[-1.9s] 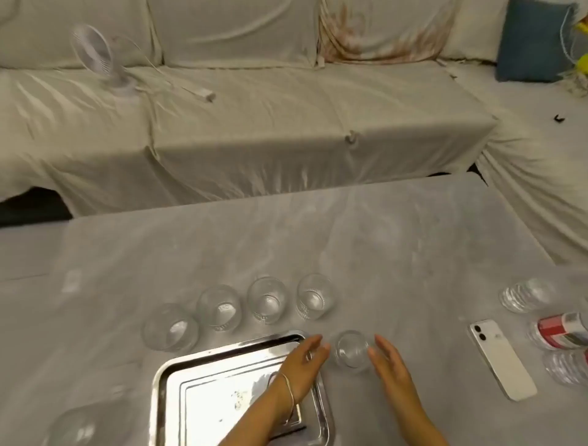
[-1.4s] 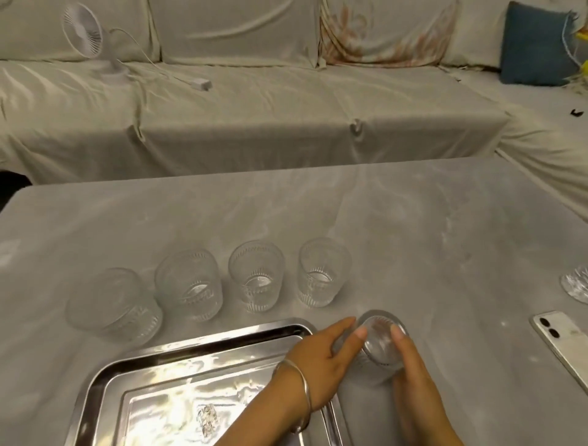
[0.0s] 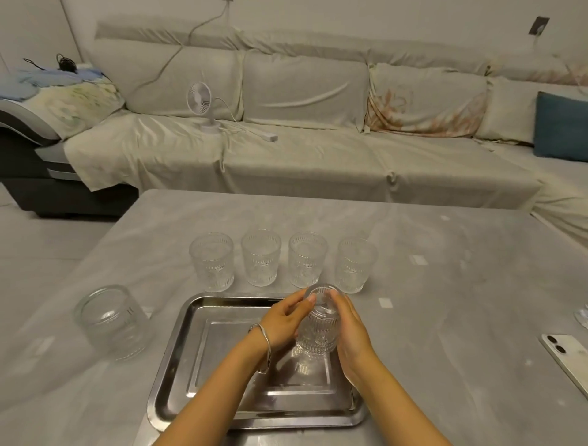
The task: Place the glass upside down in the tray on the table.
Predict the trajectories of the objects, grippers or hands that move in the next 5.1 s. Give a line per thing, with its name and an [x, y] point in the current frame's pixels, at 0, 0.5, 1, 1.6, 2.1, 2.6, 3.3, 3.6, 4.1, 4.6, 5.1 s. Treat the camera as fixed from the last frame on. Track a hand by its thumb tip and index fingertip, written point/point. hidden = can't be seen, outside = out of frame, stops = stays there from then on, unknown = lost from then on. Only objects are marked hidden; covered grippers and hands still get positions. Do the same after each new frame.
clear ribbed glass: [113, 322] [113, 322] [119, 322] [128, 293] [251, 313] [264, 318] stops
clear ribbed glass: [213, 262] [213, 262] [213, 262] [213, 262] [213, 262] [213, 262] [213, 262] [213, 262] [214, 261] [195, 235] [173, 292]
left hand: [316, 299]/[326, 293] [275, 282]/[272, 271] [127, 314]/[95, 271] [134, 303]/[114, 264] [268, 328]/[247, 284] [285, 329]/[265, 289] [279, 313]/[255, 269] [220, 255]/[196, 225] [228, 257]/[207, 222] [166, 231]/[148, 194] [179, 295]/[185, 263]
right hand: [329, 291]/[317, 288] [319, 282]/[327, 263] [162, 311]/[163, 298] [178, 303]/[180, 281] [302, 324]/[314, 279] [302, 319]/[317, 278] [300, 305]/[315, 269] [274, 259]/[281, 236] [256, 267]/[258, 251] [224, 236]/[226, 226] [178, 275]/[186, 231]

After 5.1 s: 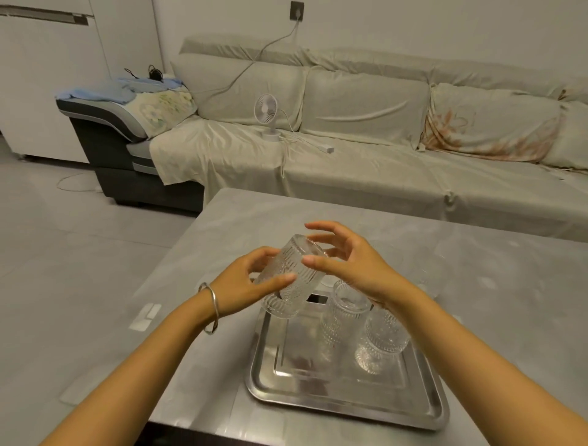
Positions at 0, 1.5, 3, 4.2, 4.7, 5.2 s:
clear ribbed glass: [291, 276] [302, 304] [306, 299] stops
clear ribbed glass: [338, 257] [338, 257] [350, 217] [301, 348] [297, 356] [295, 351]
left hand: [295, 279]/[291, 253] [314, 318]/[295, 277] [341, 213]/[323, 202] [309, 375]/[301, 321] [304, 384]/[298, 330] [297, 377]/[293, 326]
right hand: [304, 261]/[302, 225] [346, 315]/[342, 275] [382, 219]/[367, 222] [314, 324]/[302, 312] [307, 337]/[301, 321] [302, 335]/[295, 318]

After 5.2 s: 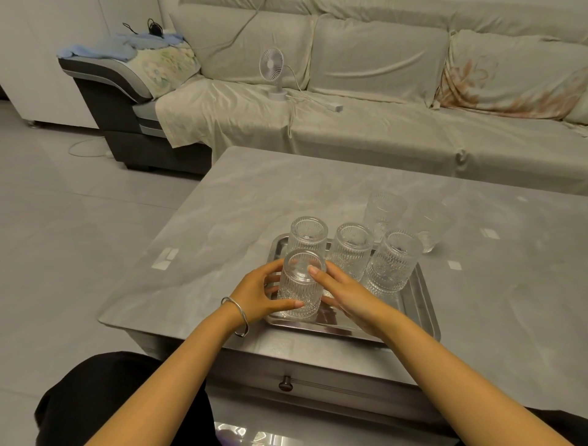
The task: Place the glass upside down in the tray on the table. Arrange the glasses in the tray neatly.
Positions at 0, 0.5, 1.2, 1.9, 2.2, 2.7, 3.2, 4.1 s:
clear ribbed glass: [383, 215] [383, 215] [383, 215] [389, 200] [419, 157] [399, 199] [386, 276] [354, 292]
left hand: [303, 304]/[299, 262] [299, 294]/[295, 249] [384, 194]/[370, 173] [405, 197]/[383, 171] [421, 139]/[392, 140] [371, 204]/[360, 189] [329, 258]/[319, 228] [330, 261]/[318, 228]
right hand: [307, 266]/[301, 255] [312, 265]/[308, 261] [418, 205]/[419, 193] [418, 212]/[423, 198] [444, 171]/[438, 160] [436, 206]/[425, 179] [387, 275]/[389, 233] [341, 292]/[358, 247]

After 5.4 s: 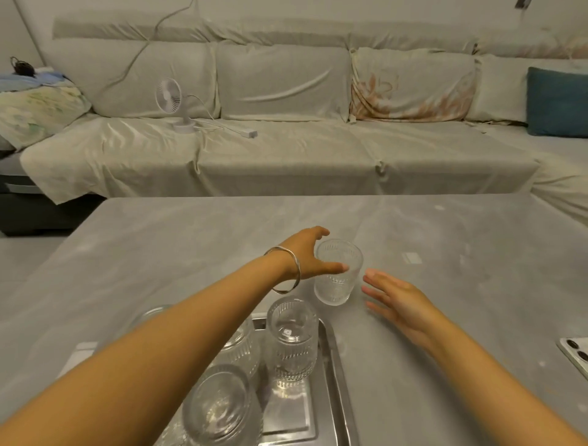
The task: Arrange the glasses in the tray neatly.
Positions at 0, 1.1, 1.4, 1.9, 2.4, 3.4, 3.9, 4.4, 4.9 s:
clear ribbed glass: [143, 431] [143, 431] [143, 431] [143, 431] [143, 431] [134, 438] [144, 426] [148, 425] [139, 444]
clear ribbed glass: [336, 271] [326, 306] [322, 396] [298, 444] [291, 444] [291, 437] [298, 416] [295, 412] [289, 423]
left hand: [346, 268]/[329, 232] [277, 359]/[275, 265] [235, 383]/[240, 310] [246, 397]/[241, 323] [246, 397]/[242, 324] outside/[104, 330] outside/[124, 336] outside/[133, 331] outside/[190, 347]
right hand: [366, 274]/[363, 271] [371, 298]/[348, 253] [346, 373]/[351, 278] [292, 436]/[308, 350] [279, 444]/[294, 359] outside/[326, 338] outside/[317, 324] outside/[309, 322] outside/[251, 343]

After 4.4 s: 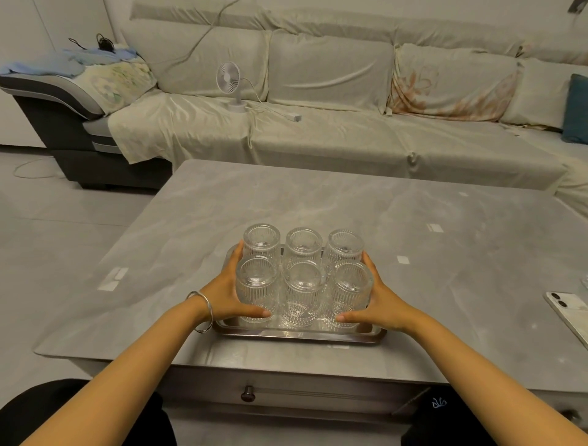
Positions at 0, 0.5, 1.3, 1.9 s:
left hand: [271, 313]/[244, 236] [297, 311]/[297, 236] [301, 307]/[305, 243] [301, 309]/[304, 244]
right hand: [334, 319]/[358, 248] [336, 316]/[330, 241] [334, 313]/[318, 252] [331, 314]/[319, 251]

